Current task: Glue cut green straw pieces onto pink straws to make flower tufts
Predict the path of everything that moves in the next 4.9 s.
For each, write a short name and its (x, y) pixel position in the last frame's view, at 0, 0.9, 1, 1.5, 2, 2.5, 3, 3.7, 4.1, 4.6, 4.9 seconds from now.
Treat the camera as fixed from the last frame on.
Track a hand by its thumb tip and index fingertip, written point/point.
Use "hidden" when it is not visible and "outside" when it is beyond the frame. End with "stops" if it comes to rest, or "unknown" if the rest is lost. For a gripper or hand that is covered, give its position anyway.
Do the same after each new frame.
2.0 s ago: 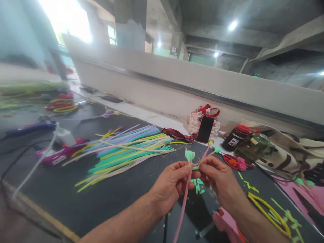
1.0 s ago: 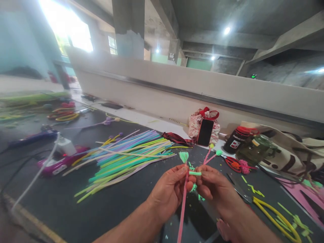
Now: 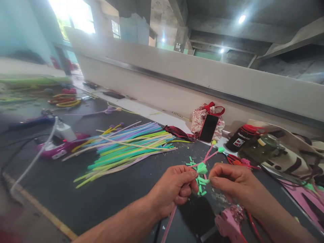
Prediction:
pink straw with green tuft: (175, 207) (185, 190) (184, 190) (184, 189) (185, 189) (185, 189) (185, 190) (185, 189) (185, 187) (190, 193) (189, 193)
left hand: (198, 174)/(194, 182) (199, 176)/(196, 182) (200, 177)/(196, 182) (198, 176)/(195, 182) (199, 175)/(195, 183) (200, 176)/(195, 184) (202, 176)/(197, 183) (199, 176)/(197, 183) (197, 172)/(195, 180) (204, 179)/(202, 190) (203, 179)/(200, 190)
right hand: (210, 180)/(214, 188) (211, 175)/(213, 183) (211, 175)/(212, 183) (209, 174)/(211, 182) (211, 175)/(213, 184) (210, 174)/(213, 183) (209, 174)/(212, 183) (208, 175)/(212, 184) (209, 173)/(209, 180) (203, 186)/(199, 160) (202, 184)/(199, 158)

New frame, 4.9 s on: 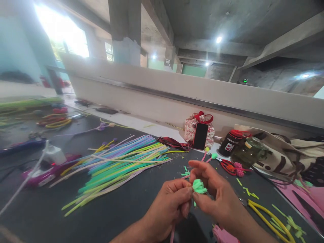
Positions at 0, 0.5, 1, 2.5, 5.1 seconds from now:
pink straw with green tuft: (182, 204) (181, 206) (179, 201) (169, 221) (185, 211)
pink hot glue gun: (225, 236) (225, 236) (225, 236) (225, 236) (241, 210)
left hand: (194, 188)/(193, 199) (193, 189)/(190, 200) (190, 181)/(191, 190) (195, 192)/(191, 194) (192, 189)/(197, 192)
right hand: (194, 194)/(189, 167) (192, 191)/(188, 166) (193, 194)/(191, 162) (195, 175)/(191, 167) (200, 179)/(197, 186)

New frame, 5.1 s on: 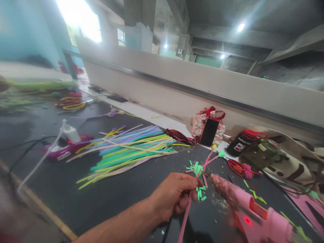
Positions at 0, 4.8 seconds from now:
left hand: (199, 183)/(203, 187) (202, 185)/(202, 199)

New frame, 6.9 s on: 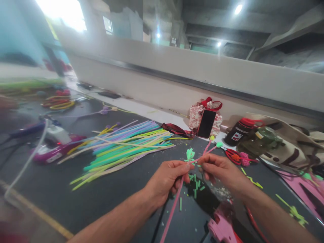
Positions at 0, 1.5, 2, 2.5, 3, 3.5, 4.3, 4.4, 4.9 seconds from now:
pink straw with green tuft: (178, 194) (178, 201) (177, 202) (178, 197) (183, 189) (182, 190) (183, 192) (181, 191) (183, 194)
cut green straw piece: hidden hidden hidden hidden (191, 162) (190, 163) (192, 165) (191, 165) (194, 173)
left hand: (191, 165)/(194, 170) (192, 166)/(194, 170) (191, 166)/(195, 169) (191, 164)/(194, 170) (191, 163)/(189, 171) (191, 163)/(188, 170) (192, 166)/(188, 170) (191, 165)/(188, 170) (194, 172)/(188, 175)
right hand: (201, 165)/(200, 168) (202, 169)/(206, 175) (203, 179)/(203, 185) (200, 173)/(196, 176) (193, 162)/(193, 161) (191, 160)/(194, 168) (193, 162)/(195, 169) (193, 162)/(193, 169) (197, 171)/(198, 176)

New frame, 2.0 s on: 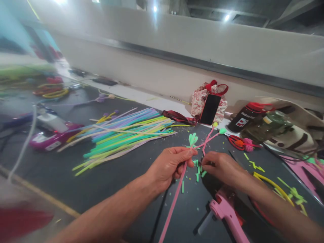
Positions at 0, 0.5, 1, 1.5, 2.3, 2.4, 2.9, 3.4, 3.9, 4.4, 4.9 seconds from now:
pink straw with green tuft: (179, 186) (179, 182) (184, 173) (184, 175) (185, 177) (183, 176) (185, 179) (181, 177) (180, 182) (181, 182) (183, 179)
cut green straw piece: hidden hidden (194, 147) (192, 149) (194, 151) (193, 150) (197, 158) (206, 154) (200, 157) (200, 154) (201, 149)
left hand: (194, 151)/(197, 154) (194, 150)/(196, 155) (193, 148)/(191, 157) (193, 149)/(190, 155) (194, 151)/(190, 155) (193, 151)/(190, 156) (197, 158)/(190, 160) (195, 156)/(199, 162) (196, 158)/(200, 166) stops
right hand: (204, 164)/(205, 170) (202, 159)/(198, 161) (195, 147)/(196, 146) (194, 146)/(196, 154) (195, 148)/(197, 154) (195, 148)/(196, 155) (200, 156)/(201, 161) (212, 154)/(212, 161) (205, 155)/(204, 162) stops

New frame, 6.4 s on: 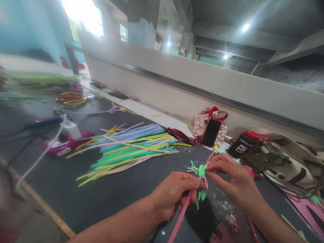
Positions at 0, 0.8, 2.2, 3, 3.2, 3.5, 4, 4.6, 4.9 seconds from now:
pink straw with green tuft: (186, 205) (186, 200) (187, 196) (193, 195) (194, 196) (193, 196) (187, 194) (174, 194) (174, 194)
left hand: (202, 182)/(207, 189) (200, 179)/(205, 185) (198, 172)/(196, 189) (196, 169)/(197, 183) (197, 171)/(197, 183) (198, 172)/(198, 187) (196, 172)/(197, 182) (194, 167)/(189, 168) (194, 168)/(190, 169)
right hand: (209, 173)/(207, 176) (212, 170)/(207, 164) (198, 171)/(201, 181) (198, 167)/(197, 166) (195, 167)/(196, 169) (194, 166)/(197, 172) (196, 169)/(197, 176) (194, 170)/(190, 175) (195, 169)/(192, 174)

